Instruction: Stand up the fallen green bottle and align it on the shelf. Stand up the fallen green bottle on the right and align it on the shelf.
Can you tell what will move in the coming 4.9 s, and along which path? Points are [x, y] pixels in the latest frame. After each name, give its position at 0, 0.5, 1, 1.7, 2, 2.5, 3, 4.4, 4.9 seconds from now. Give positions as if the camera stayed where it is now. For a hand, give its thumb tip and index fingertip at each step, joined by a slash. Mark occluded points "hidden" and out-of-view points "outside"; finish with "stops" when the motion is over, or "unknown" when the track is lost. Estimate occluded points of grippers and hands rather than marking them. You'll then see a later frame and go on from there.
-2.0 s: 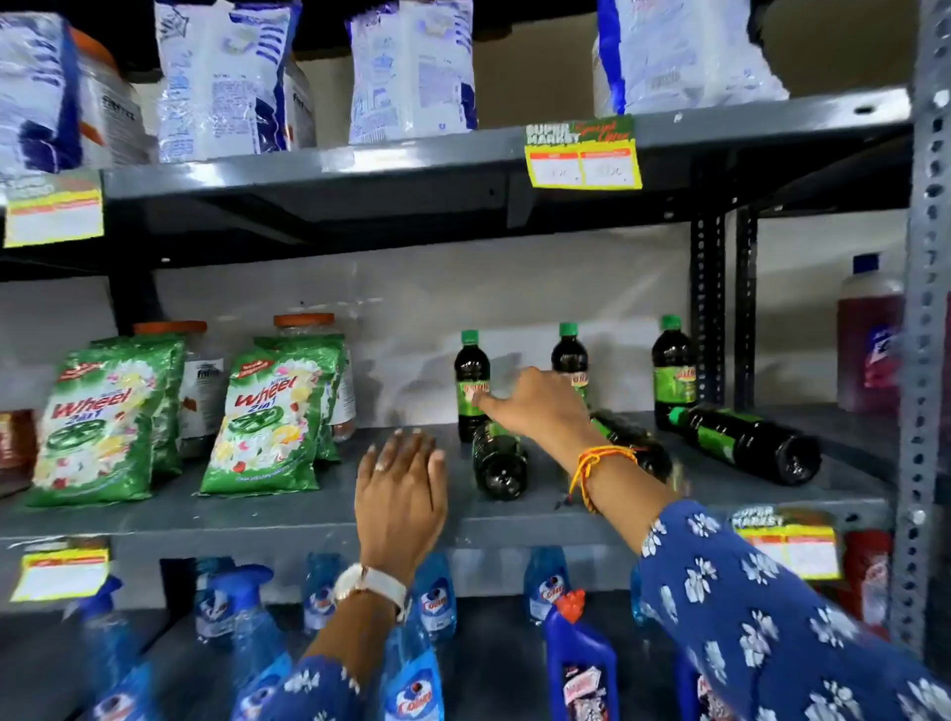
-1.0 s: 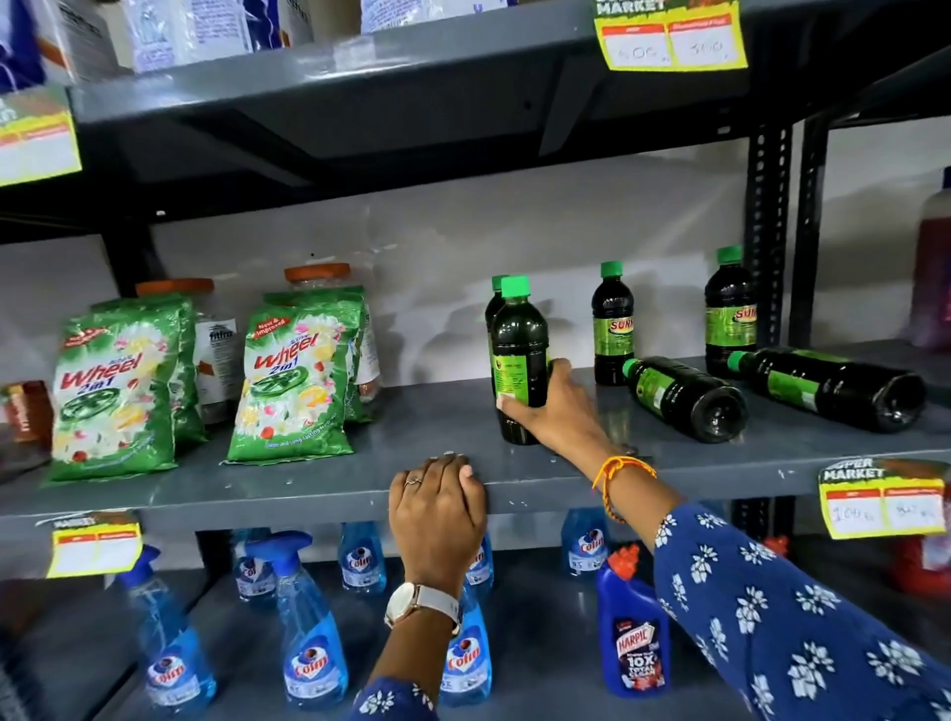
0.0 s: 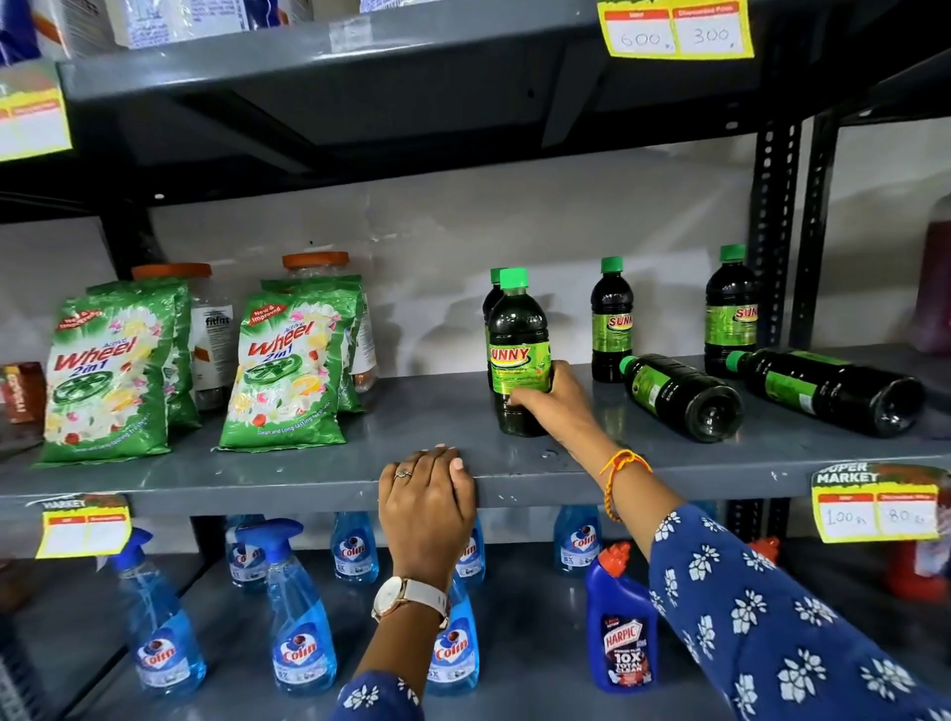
dark bottle with green Sunny label: [682, 397] [682, 397] [682, 397] [682, 397] [682, 397] [672, 377] [672, 346] [664, 344] [686, 357]
left hand: [451, 458]/[450, 462] [451, 459]/[452, 463] [454, 461]/[453, 467] [454, 462]/[453, 471] [543, 460]/[538, 435] [642, 449]/[634, 466] [642, 450]/[631, 459] [644, 448]/[632, 458] [643, 448]/[638, 468]
right hand: [505, 398]/[533, 376] [495, 401]/[537, 373] [501, 409]/[521, 384] [499, 429]/[524, 400] [630, 348]/[664, 330] [653, 386]/[673, 368] [646, 366]/[660, 353] [641, 385]/[666, 359] [655, 402]/[684, 371]

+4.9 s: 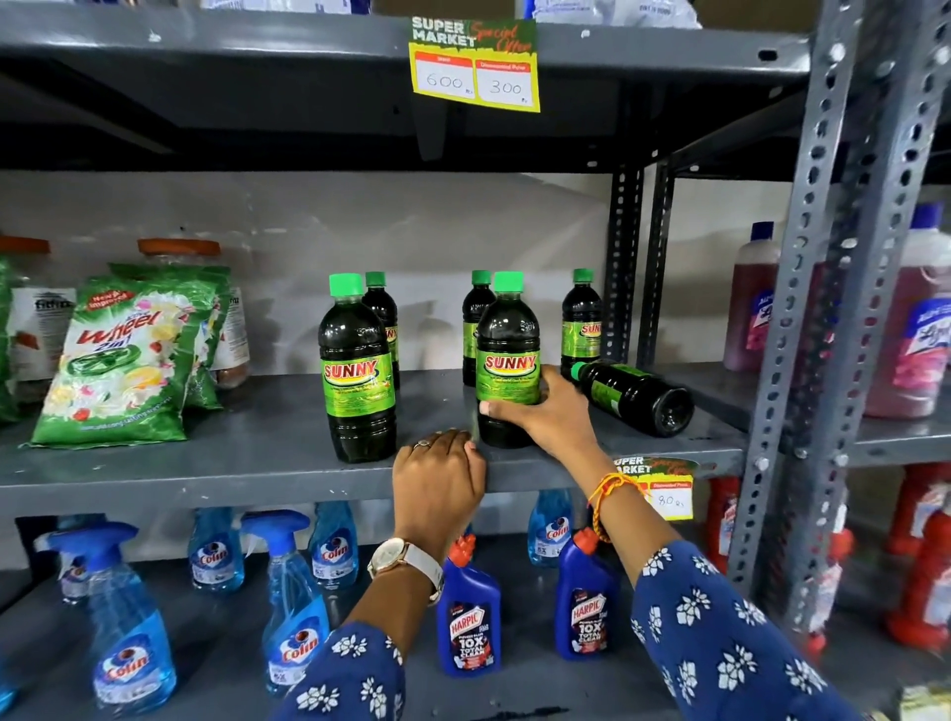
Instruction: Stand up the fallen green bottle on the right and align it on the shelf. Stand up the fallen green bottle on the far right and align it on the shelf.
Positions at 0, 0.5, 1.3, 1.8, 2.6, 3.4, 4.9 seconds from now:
dark bottle with green Sunny label: [633, 395] [633, 395] [616, 388] [632, 354] [626, 352] [618, 349] [646, 365]
left hand: [465, 444]/[465, 463] [467, 447]/[464, 469] [614, 444]/[594, 447] [607, 451]/[594, 455] [600, 453]/[589, 458] [600, 456]/[587, 456] [605, 454]/[594, 429]
right hand: [480, 403]/[512, 377] [487, 412]/[513, 386] [608, 396]/[635, 375] [600, 378]/[623, 359] [601, 390]/[639, 356] [603, 392]/[628, 358] [629, 409]/[670, 359]

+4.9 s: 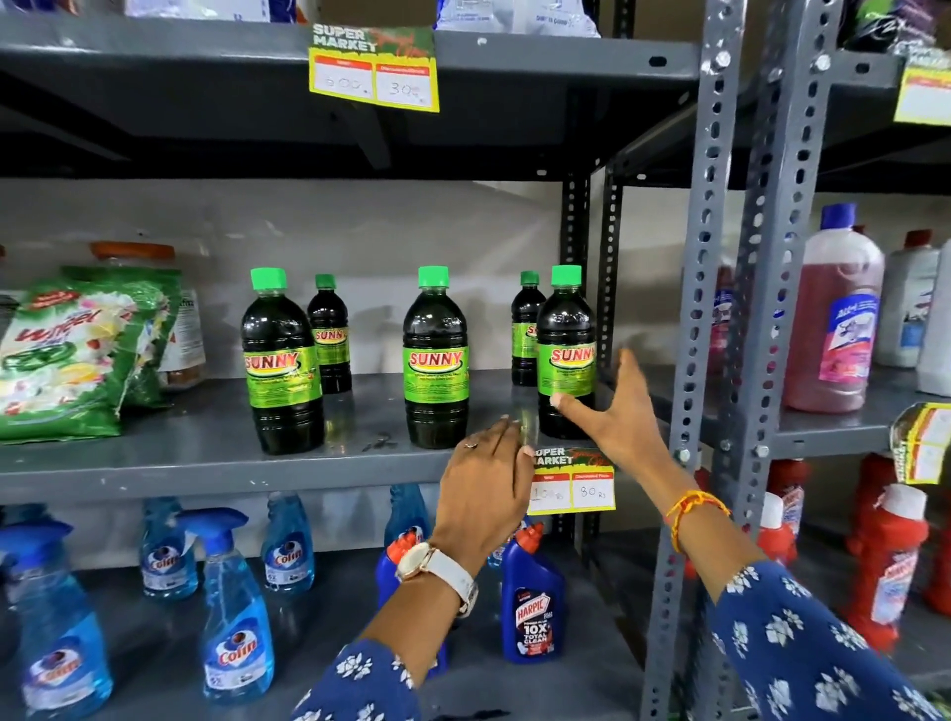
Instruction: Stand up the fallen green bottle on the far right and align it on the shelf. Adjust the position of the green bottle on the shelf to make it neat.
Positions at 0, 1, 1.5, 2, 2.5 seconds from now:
left hand: [524, 444]/[519, 421] [323, 398]/[257, 403] [331, 397]/[238, 380] [459, 386]/[394, 351] [474, 417]/[433, 393]
right hand: [551, 400]/[596, 353] [400, 419]/[417, 404] [403, 413]/[430, 374] [563, 378]/[579, 354] [549, 418]/[549, 386]

